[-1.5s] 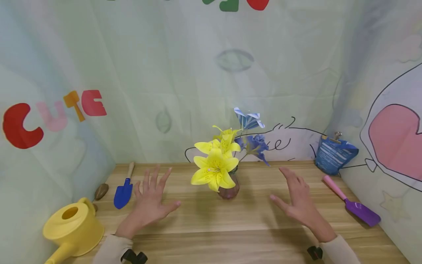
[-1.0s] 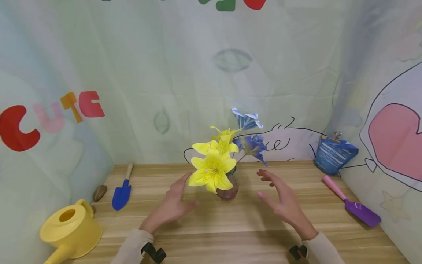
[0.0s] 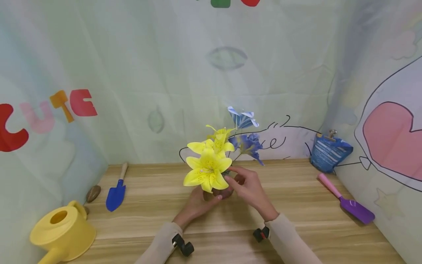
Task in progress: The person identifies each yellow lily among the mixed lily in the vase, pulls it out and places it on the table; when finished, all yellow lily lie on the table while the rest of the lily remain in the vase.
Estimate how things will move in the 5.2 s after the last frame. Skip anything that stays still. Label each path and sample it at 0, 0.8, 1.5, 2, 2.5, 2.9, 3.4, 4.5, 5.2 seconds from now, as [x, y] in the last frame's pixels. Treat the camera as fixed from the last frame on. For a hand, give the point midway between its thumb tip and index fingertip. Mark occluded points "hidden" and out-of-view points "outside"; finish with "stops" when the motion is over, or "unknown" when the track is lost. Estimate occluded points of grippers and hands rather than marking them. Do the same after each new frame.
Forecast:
yellow lily: [208, 172] [209, 173] [219, 169] [229, 149] [240, 128] [261, 123] [283, 126] [261, 157] [260, 159]
right hand: [216, 172] [212, 170] [220, 172] [225, 161] [235, 153] [253, 150] [270, 150] [257, 175] [259, 173]

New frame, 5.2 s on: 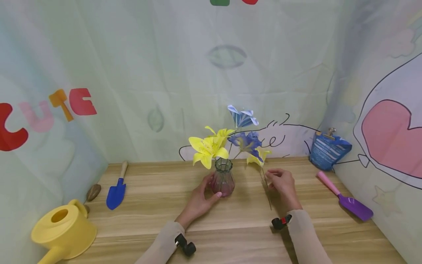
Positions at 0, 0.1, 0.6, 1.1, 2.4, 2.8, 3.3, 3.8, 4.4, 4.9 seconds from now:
yellow lily: [208, 150] [208, 150] [208, 150] [208, 150] [208, 150] [208, 150] [212, 151] [208, 149] [215, 143] [240, 125]
right hand: [259, 172] [260, 168] [267, 150] [257, 146] [214, 165] [211, 167] [213, 167] [211, 163] [214, 156] [227, 145]

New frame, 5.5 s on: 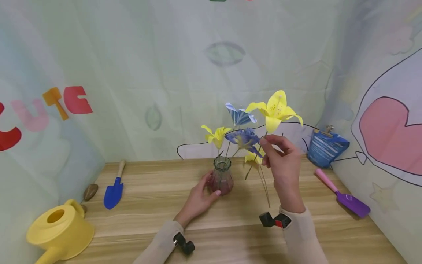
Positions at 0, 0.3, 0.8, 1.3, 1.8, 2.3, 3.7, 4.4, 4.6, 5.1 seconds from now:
yellow lily: [275, 114] [282, 121] [289, 129] [286, 142] [280, 151] [275, 154] stops
right hand: [255, 140] [267, 144] [276, 150] [276, 161] [272, 168] [266, 171] [277, 150] [269, 144] [262, 143] [238, 153]

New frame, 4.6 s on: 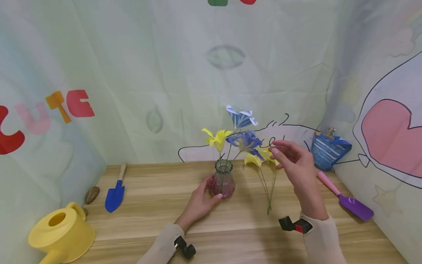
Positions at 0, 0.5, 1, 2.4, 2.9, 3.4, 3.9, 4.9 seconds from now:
yellow lily: [218, 139] [218, 139] [218, 139] [216, 140] [215, 144] [211, 147] [205, 140] [227, 111]
right hand: [264, 146] [239, 155] [223, 162] [214, 160] [211, 163] [210, 163] [209, 157] [223, 135]

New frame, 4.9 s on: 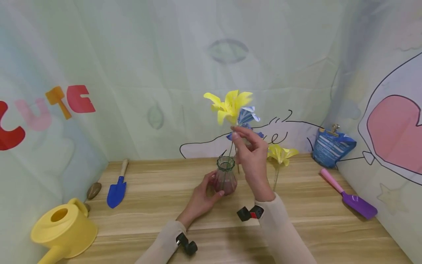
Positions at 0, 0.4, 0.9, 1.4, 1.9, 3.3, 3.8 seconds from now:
yellow lily: [229, 107] [251, 107] [289, 113] [304, 118] [306, 129] [300, 154] [297, 156]
right hand: [225, 132] [244, 133] [275, 137] [288, 141] [292, 149] [287, 169] [279, 171]

